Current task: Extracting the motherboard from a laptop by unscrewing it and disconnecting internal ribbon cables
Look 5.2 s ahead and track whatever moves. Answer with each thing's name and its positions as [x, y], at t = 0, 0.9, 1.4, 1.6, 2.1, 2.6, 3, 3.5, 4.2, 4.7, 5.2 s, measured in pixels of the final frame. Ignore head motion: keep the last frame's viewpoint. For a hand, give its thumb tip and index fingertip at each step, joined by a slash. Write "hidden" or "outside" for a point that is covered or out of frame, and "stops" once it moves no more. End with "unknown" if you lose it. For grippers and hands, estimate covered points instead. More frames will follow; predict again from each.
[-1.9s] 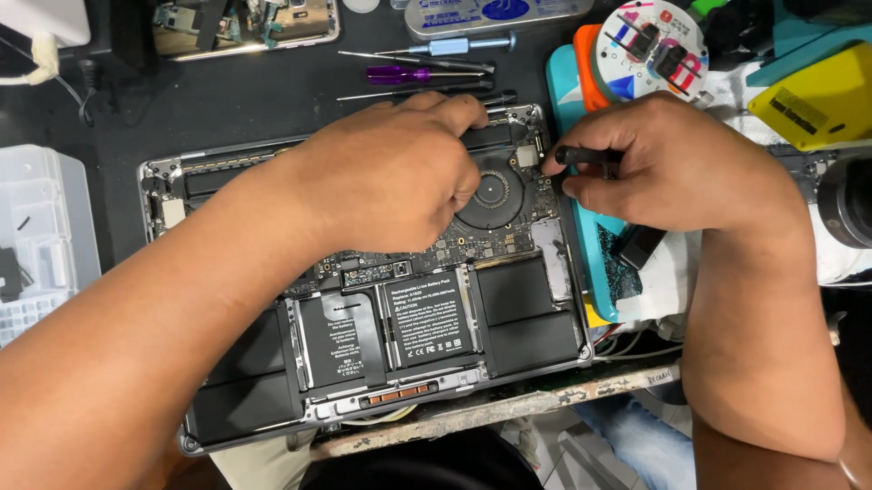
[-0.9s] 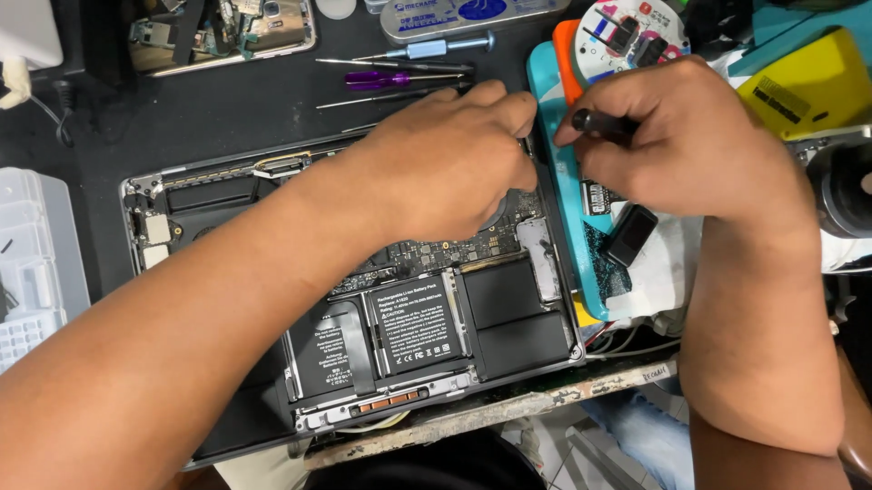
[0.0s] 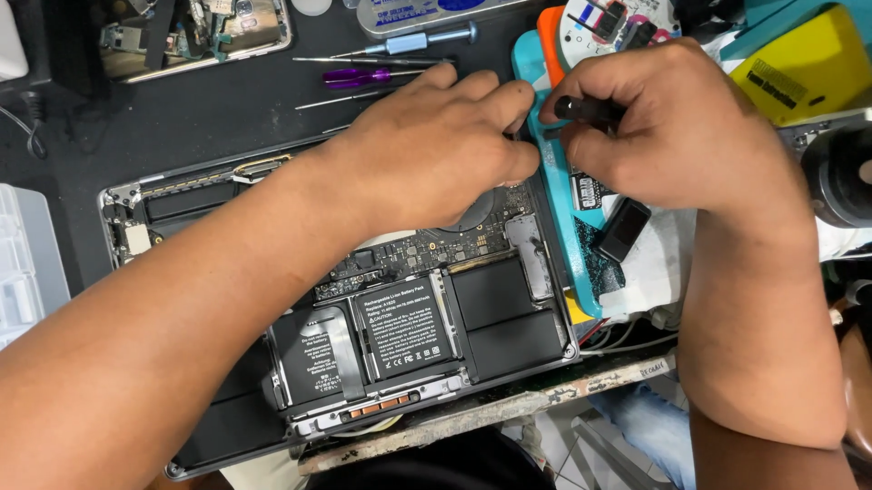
laptop motherboard: [371, 250] [323, 235] [324, 235] [368, 219] [436, 201] [371, 224] [388, 216] [437, 199] [420, 206] [346, 234] [411, 256]
black screwdriver: [586, 110] [537, 167] [542, 139] [568, 121] [608, 109] [556, 152] [555, 151] [607, 131] [606, 139] [544, 164] [559, 119]
left hand: [468, 176]/[507, 181] [232, 289]/[251, 259] [153, 442]/[161, 422] [137, 445]/[160, 419] [135, 436]/[160, 415] [149, 437]/[171, 415] [140, 437]/[162, 417] [137, 439]/[162, 415] [142, 437]/[166, 416] [171, 427]/[185, 409] [336, 255]/[313, 266]
right hand: [581, 136]/[578, 140] [515, 191]/[497, 162] [509, 155]/[502, 133] [540, 137]/[531, 118] [577, 151]/[581, 120] [513, 174]/[523, 159] [514, 178]/[530, 163] [581, 167]/[584, 139] [567, 163]/[568, 140] [513, 174]/[507, 154] [543, 130]/[522, 116]

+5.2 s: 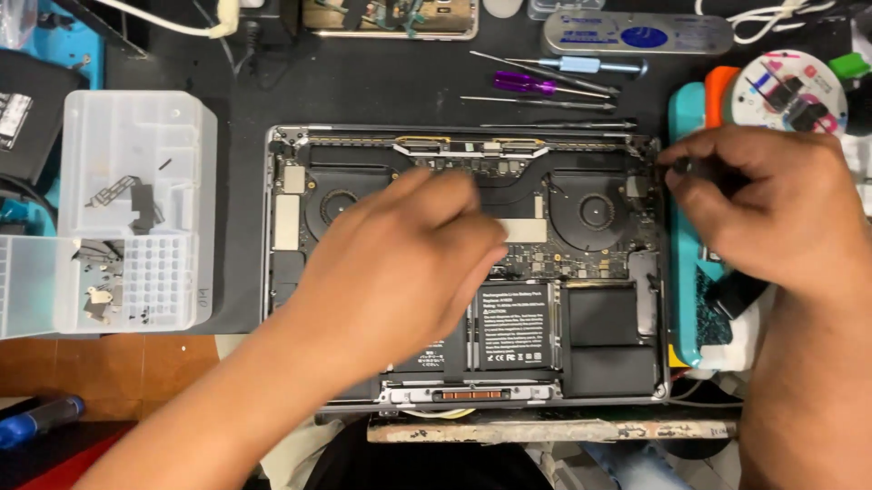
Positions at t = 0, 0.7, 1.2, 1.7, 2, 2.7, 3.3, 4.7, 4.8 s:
laptop motherboard: [493, 222] [493, 222] [493, 222] [493, 222] [493, 222] [493, 222] [495, 235] [465, 227] [469, 230]
black screwdriver: [708, 171] [747, 139] [741, 141] [744, 138] [759, 133] [737, 160] [697, 178] [713, 168] [725, 169]
left hand: [493, 246]/[466, 250] [559, 170]/[579, 159] [614, 166]/[629, 152] [624, 154]/[651, 163] [628, 162]/[651, 168] [653, 164]/[660, 135] [614, 182]/[630, 152] [370, 361]/[402, 364] [322, 414]/[349, 418]
right hand: [688, 178]/[668, 160] [729, 143]/[712, 137] [723, 148]/[715, 159] [729, 153]/[734, 167] [736, 147]/[760, 176] [725, 188]/[683, 174] [646, 223]/[678, 190] [654, 198]/[666, 154] [656, 200]/[671, 154]

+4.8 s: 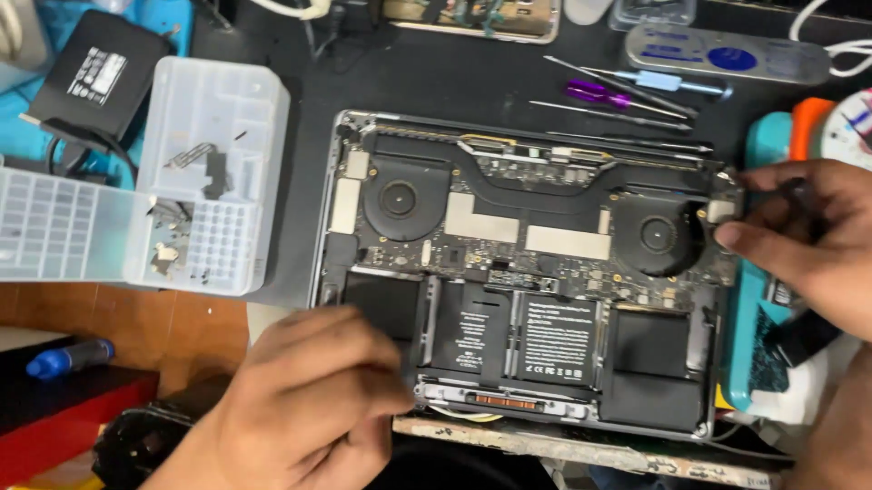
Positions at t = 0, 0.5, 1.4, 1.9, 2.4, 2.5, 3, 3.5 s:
laptop motherboard: [523, 231] [556, 226] [545, 229] [530, 228] [555, 232] [574, 237] [598, 243] [592, 242]
black screwdriver: [805, 203] [819, 207] [844, 213] [844, 209] [833, 204] [833, 202] [833, 207] [820, 210]
left hand: [383, 393]/[402, 401] [339, 381]/[361, 368] [460, 351]/[474, 275] [441, 299]/[468, 260] [445, 263]/[468, 282] [459, 253]/[463, 281] [469, 282]/[487, 291] [464, 292]/[486, 301]
right hand: [722, 226]/[745, 180] [746, 225]/[779, 179] [748, 221]/[781, 175] [750, 218]/[784, 170] [741, 215]/[775, 171] [741, 216]/[773, 171] [738, 221]/[775, 171] [732, 219]/[767, 170]

